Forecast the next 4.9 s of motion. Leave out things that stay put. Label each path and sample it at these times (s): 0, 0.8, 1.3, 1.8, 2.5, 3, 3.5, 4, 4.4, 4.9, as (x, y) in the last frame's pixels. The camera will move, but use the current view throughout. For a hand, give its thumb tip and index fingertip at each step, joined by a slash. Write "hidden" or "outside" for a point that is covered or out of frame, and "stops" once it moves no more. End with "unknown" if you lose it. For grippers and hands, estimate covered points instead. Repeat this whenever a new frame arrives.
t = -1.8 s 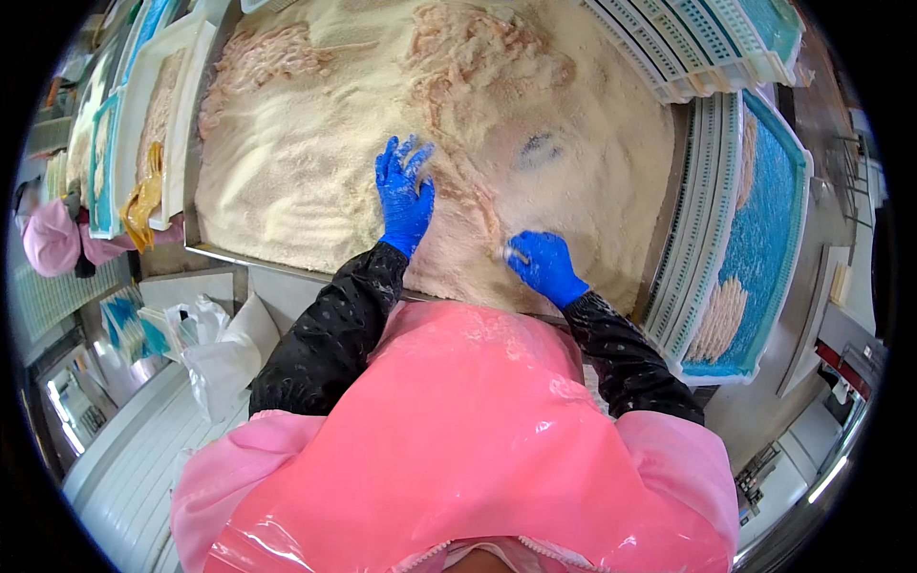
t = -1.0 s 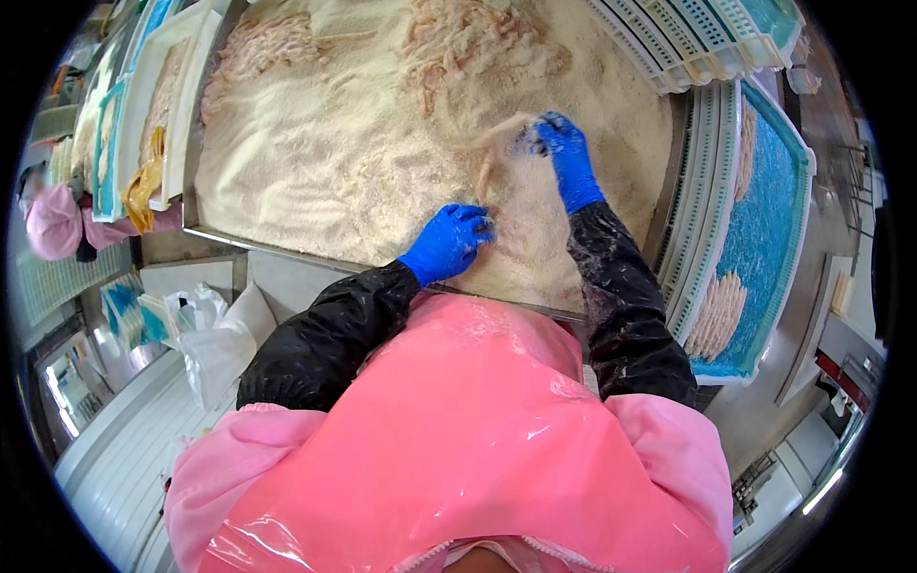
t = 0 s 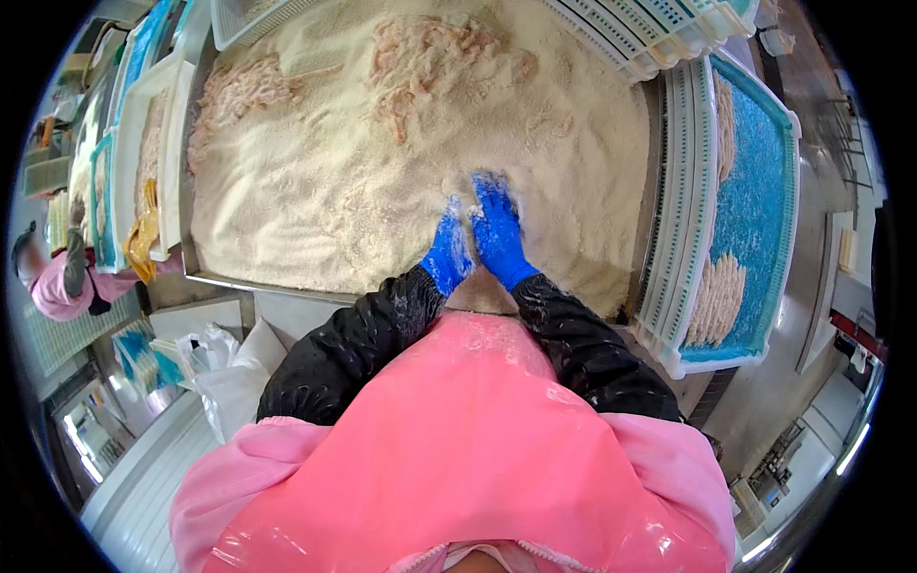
breaded chicken strip: (471, 212) (742, 203) (735, 125) stops
breaded chicken strip: hidden hidden hidden hidden (510, 186) (496, 202) (514, 202) (756, 299) (732, 305) (736, 302)
left hand: (453, 192)/(489, 183) (434, 197)/(465, 209) (424, 194)/(456, 207) (447, 199)/(471, 213) (447, 202)/(446, 183) (496, 175)/(522, 180) (472, 185)/(511, 196) (449, 189)/(474, 201) (437, 186)/(464, 197) (452, 218)/(450, 201)
right hand: (464, 214)/(468, 181) (761, 218)/(747, 213) (741, 114)/(740, 110) (693, 105)/(685, 80) (517, 225)/(523, 203) (500, 189)/(511, 162) (522, 212)/(520, 202) (758, 303)/(758, 291) (745, 298)/(744, 281) (733, 290)/(731, 272)

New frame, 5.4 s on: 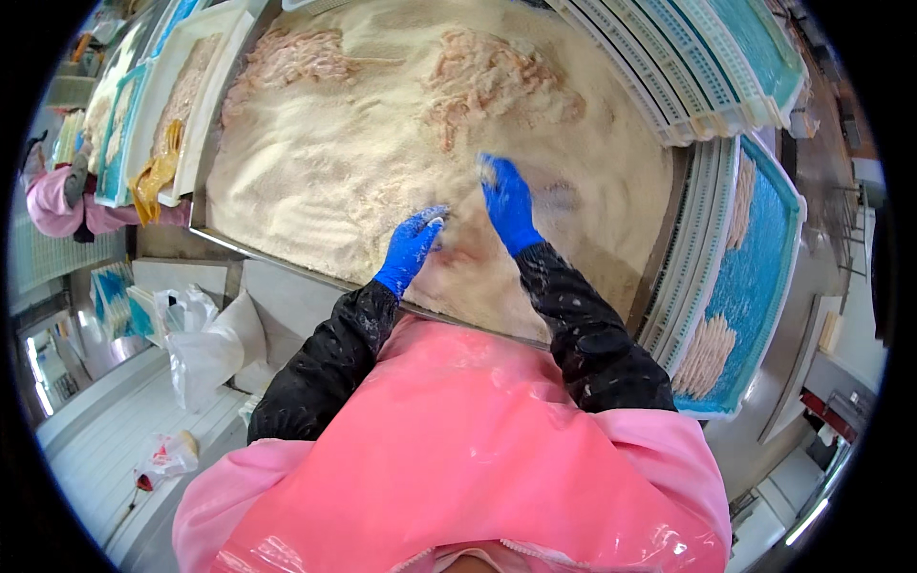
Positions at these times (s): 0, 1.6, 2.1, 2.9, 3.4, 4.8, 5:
breaded chicken strip: (484, 170) (503, 231) (723, 354) (723, 362) hidden hidden hidden
breaded chicken strip: hidden hidden hidden hidden (479, 188) (484, 231) (533, 201)
left hand: (438, 224)/(444, 211) (469, 200)/(505, 210) (469, 205)/(491, 217) (461, 218)/(475, 219) (422, 214)/(432, 211) (436, 230)/(433, 204) (434, 226)/(433, 202)
right hand: (481, 179)/(483, 160) (510, 232)/(517, 219) (720, 361)/(721, 347) (730, 371)/(737, 350) (485, 191)/(494, 166) (493, 225)/(492, 217) (544, 203)/(538, 198)

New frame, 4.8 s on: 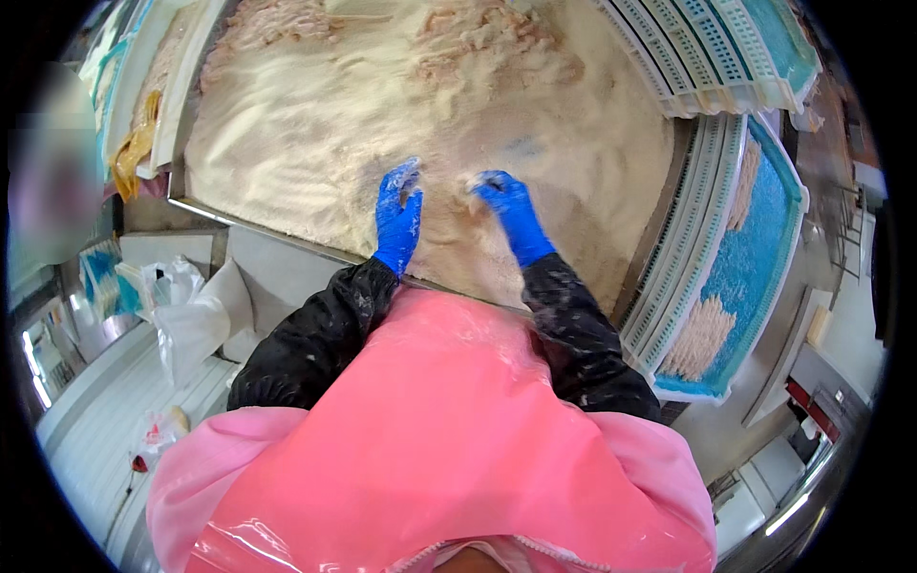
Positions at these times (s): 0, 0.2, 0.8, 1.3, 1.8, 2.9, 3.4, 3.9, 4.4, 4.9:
breaded chicken strip: (470, 193) (522, 163) (478, 205) (440, 179) (403, 172) (378, 149) stops
breaded chicken strip: hidden hidden hidden hidden hidden (479, 165) (546, 138) (542, 181) (511, 209) (519, 188)
left hand: (418, 192)/(415, 165) (417, 189)/(415, 163) (430, 178)/(429, 152) (428, 149)/(465, 150) (401, 169)/(407, 152) (364, 135)/(381, 122) (365, 133)/(383, 121) (363, 134)/(387, 121) stops
right hand: (479, 188)/(478, 179) (533, 165)/(527, 160) (520, 213)/(513, 194) (443, 176)/(449, 145) (448, 134)/(452, 126) (493, 181)/(497, 175) (540, 159)/(545, 141) (552, 182)/(558, 168) (523, 222)/(512, 204) (526, 173)/(533, 163)

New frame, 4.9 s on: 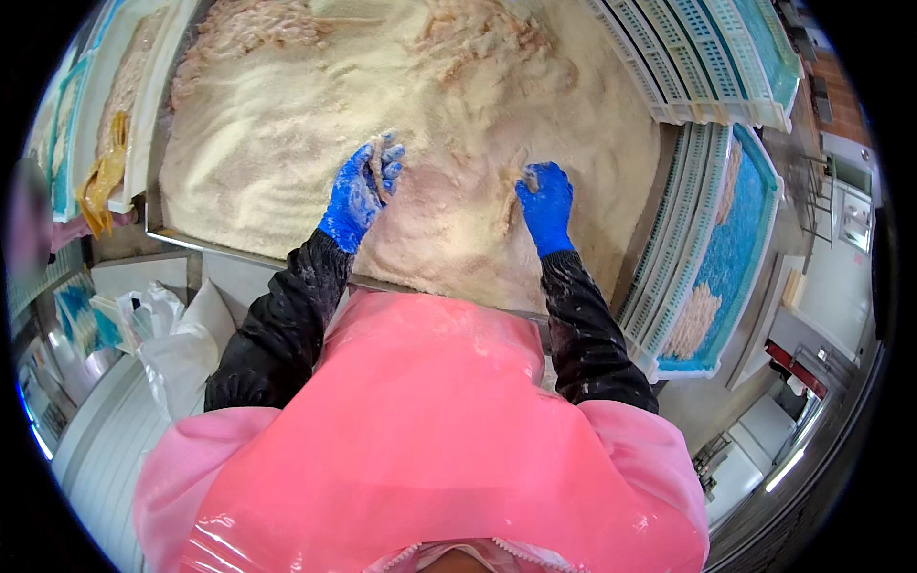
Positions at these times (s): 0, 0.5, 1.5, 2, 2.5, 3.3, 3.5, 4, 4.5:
breaded chicken strip: (377, 169) (378, 168) (454, 191) (457, 189) (448, 186) (361, 214) (374, 213) (397, 207) (443, 204)
breaded chicken strip: (516, 193) (548, 180) (497, 194) (487, 198) (485, 197) (496, 212) (477, 164) hidden hidden
left hand: (367, 147)/(390, 135) (366, 151)/(388, 138) (474, 200)/(472, 192) (480, 207)/(469, 166) (460, 205)/(459, 173) (359, 194)/(370, 170) (356, 193)/(384, 173) (373, 190)/(396, 164) (438, 185)/(456, 155)
right hand: (525, 181)/(531, 169) (559, 187)/(558, 171) (504, 204)/(499, 189) (498, 208)/(494, 195) (501, 202)/(490, 185) (533, 207)/(530, 193) (482, 175)/(479, 160) (455, 222)/(453, 208) (480, 233)/(486, 215)

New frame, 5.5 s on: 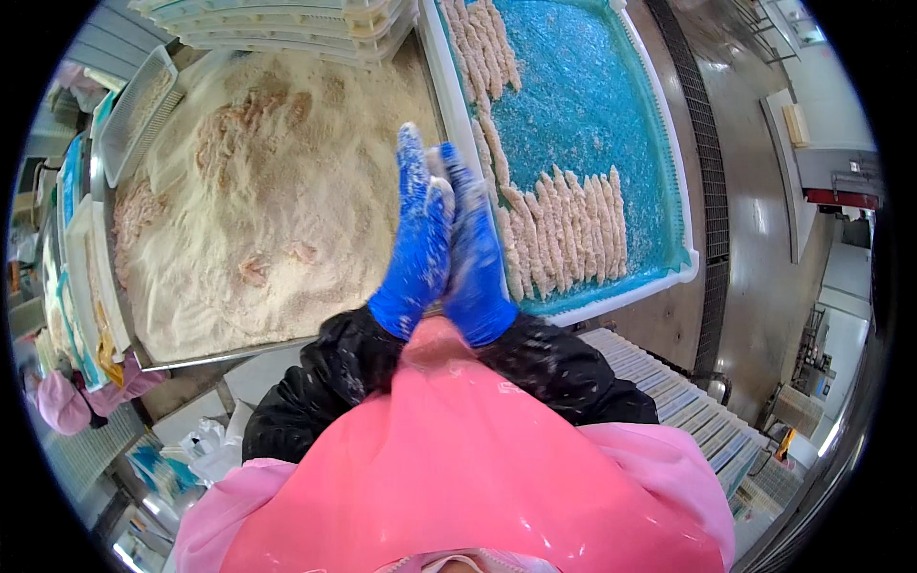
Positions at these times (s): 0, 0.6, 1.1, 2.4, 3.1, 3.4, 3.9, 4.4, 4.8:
breaded chicken strip: (438, 179) (541, 174) (620, 214) (620, 214) (620, 214) (620, 214) (620, 214) hidden hidden
breaded chicken strip: (302, 252) (298, 253) (295, 253) (250, 258) (239, 250) (266, 252) (327, 235) (512, 235) (629, 221)
small chicken piece: (254, 269) (254, 269) (271, 278) (237, 261) (247, 234) (268, 225) (329, 213) (507, 198) (630, 198)
left hand: (410, 212)/(400, 181) (312, 280)/(287, 260) (275, 274)/(264, 256) (213, 259)/(227, 229) (242, 252)/(254, 216) (249, 238)/(266, 201) (307, 232)/(330, 194) (489, 240)/(481, 199) (443, 241)/(420, 198)
right hand: (471, 189)/(452, 150) (483, 147)/(472, 116) (315, 261)/(329, 251) (277, 263)/(257, 251) (252, 277)/(261, 222) (278, 241)/(274, 200) (332, 248)/(338, 187) (529, 226)/(527, 178) (657, 204)/(631, 183)

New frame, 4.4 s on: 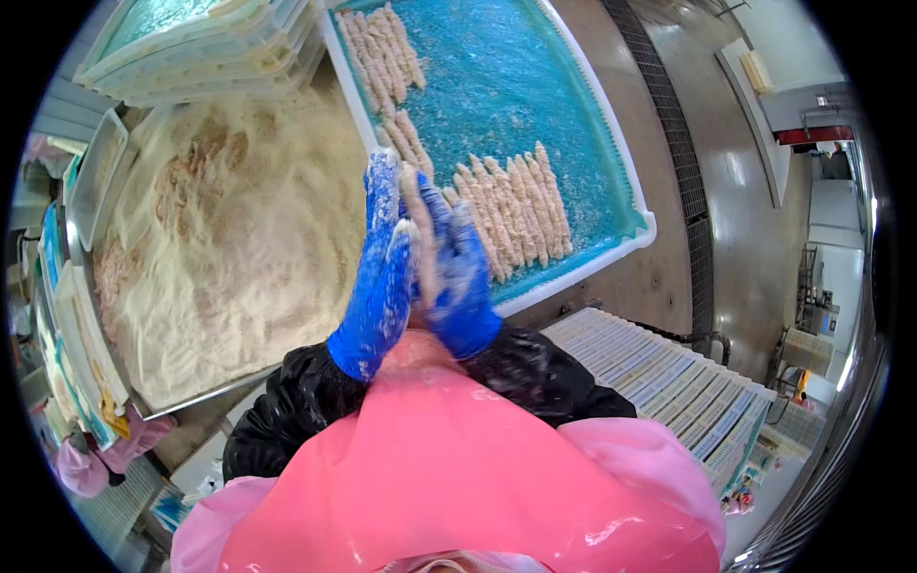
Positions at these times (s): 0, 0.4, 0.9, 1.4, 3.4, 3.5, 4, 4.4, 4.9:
breaded chicken strip: (421, 236) (567, 195) (566, 196) hidden hidden hidden hidden hidden hidden
small chicken piece: (413, 201) (563, 171) hidden hidden hidden hidden hidden hidden hidden
breaded chicken strip: hidden hidden hidden hidden (229, 293) (229, 293) (220, 308) (237, 295) (358, 166)
left hand: (401, 245)/(393, 206) (368, 253)/(343, 216) (342, 317)/(323, 276) (224, 331)/(215, 305) (192, 285)/(181, 273) (191, 281)/(182, 269) (216, 302)/(227, 285) (213, 296)/(228, 282) (214, 293)/(245, 288)
right hand: (429, 224)/(428, 176) (593, 172)/(564, 156) (566, 200)/(589, 166) (260, 238)/(251, 220) (242, 281)/(240, 263) (236, 276)/(236, 256) (225, 312)/(216, 281) (238, 292)/(238, 275) (362, 151)/(358, 159)

